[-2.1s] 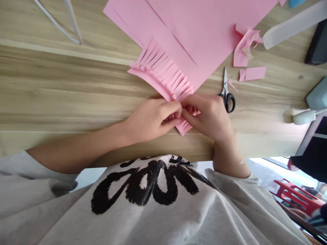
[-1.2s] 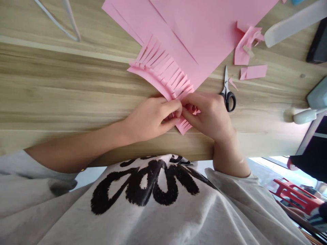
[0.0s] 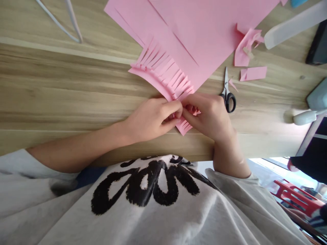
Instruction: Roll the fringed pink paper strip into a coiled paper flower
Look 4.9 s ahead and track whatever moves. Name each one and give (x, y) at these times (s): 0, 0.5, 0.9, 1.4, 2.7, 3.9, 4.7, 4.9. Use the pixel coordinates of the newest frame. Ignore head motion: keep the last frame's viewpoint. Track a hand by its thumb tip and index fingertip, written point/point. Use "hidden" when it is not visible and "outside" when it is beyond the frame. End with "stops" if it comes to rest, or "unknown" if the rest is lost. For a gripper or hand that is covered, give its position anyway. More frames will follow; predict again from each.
fringed pink paper strip: (168, 80) (168, 79) (167, 79) (168, 82) (173, 85) (171, 74) stops
left hand: (175, 119)/(175, 120) (175, 119)/(175, 120) (175, 119)/(176, 120) (176, 119)/(175, 119) (187, 122)/(175, 116) (182, 118)/(171, 109) (180, 112)/(169, 111) (177, 111)/(171, 109)
right hand: (182, 109)/(183, 114) (183, 109)/(184, 115) (183, 109)/(184, 115) (183, 109)/(182, 114) (191, 116)/(188, 112) (188, 117)/(186, 111) (187, 116)/(188, 110) (188, 110)/(187, 106)

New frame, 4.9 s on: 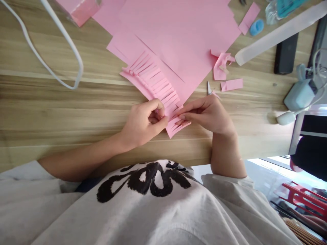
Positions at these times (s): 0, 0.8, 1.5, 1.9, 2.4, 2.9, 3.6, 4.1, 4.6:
left hand: (168, 120)/(162, 119) (166, 119)/(160, 119) (168, 118)/(168, 118) (169, 119)/(169, 118) (170, 119)/(169, 118) (170, 119)/(169, 118) (173, 124)/(170, 118) (170, 123)/(170, 116) (173, 125)/(173, 117)
right hand: (178, 119)/(177, 115) (175, 126)/(179, 119) (179, 120)/(177, 117) (176, 122)/(175, 119) (176, 124)/(176, 121) (175, 127)/(175, 122) (174, 125)/(176, 125) (176, 123)/(174, 124) (173, 124)/(175, 127)

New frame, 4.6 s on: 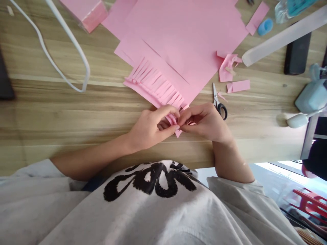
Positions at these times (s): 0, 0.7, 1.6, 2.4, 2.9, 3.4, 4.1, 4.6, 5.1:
fringed pink paper strip: (162, 95) (165, 98) (165, 104) (163, 91) (168, 94) (167, 93) (166, 92) (167, 91) (166, 89)
left hand: (178, 127)/(178, 119) (183, 135)/(176, 128) (179, 133)/(170, 132) (171, 124)/(178, 125) (173, 124)/(178, 125) (173, 124)/(179, 124) (172, 123)/(179, 123) (175, 122)/(179, 123) (173, 122)/(178, 118)
right hand: (178, 127)/(179, 129) (173, 134)/(179, 130) (210, 174)/(203, 178) (202, 110)/(200, 110) (198, 114)/(194, 116) (196, 117)/(191, 114) (189, 120)/(184, 118) (191, 118)/(182, 117) (183, 127)/(178, 121)

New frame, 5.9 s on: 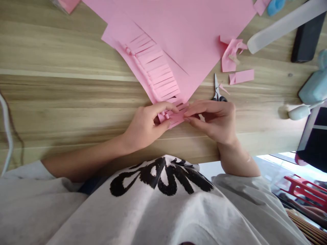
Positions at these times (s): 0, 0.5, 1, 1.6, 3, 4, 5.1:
left hand: (173, 121)/(179, 114) (176, 122)/(179, 116) (180, 123)/(177, 122) (174, 122)/(177, 118) (175, 124)/(179, 114) (168, 117)/(174, 117) (176, 119)/(176, 118)
right hand: (185, 118)/(183, 117) (183, 120)/(179, 120) (185, 119)/(185, 123) (183, 128)/(176, 125) (184, 116)/(180, 112) (183, 120)/(184, 116) (184, 113)/(185, 109)

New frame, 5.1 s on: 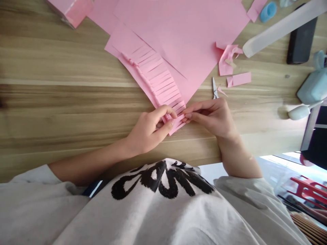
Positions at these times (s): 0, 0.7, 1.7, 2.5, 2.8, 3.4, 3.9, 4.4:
right hand: (184, 116)/(184, 112) (184, 119)/(186, 115) (185, 116)/(186, 114) (182, 122)/(185, 116) (184, 120)/(185, 116) (183, 122)/(184, 116) (184, 115)/(184, 113) (183, 124)/(186, 117)

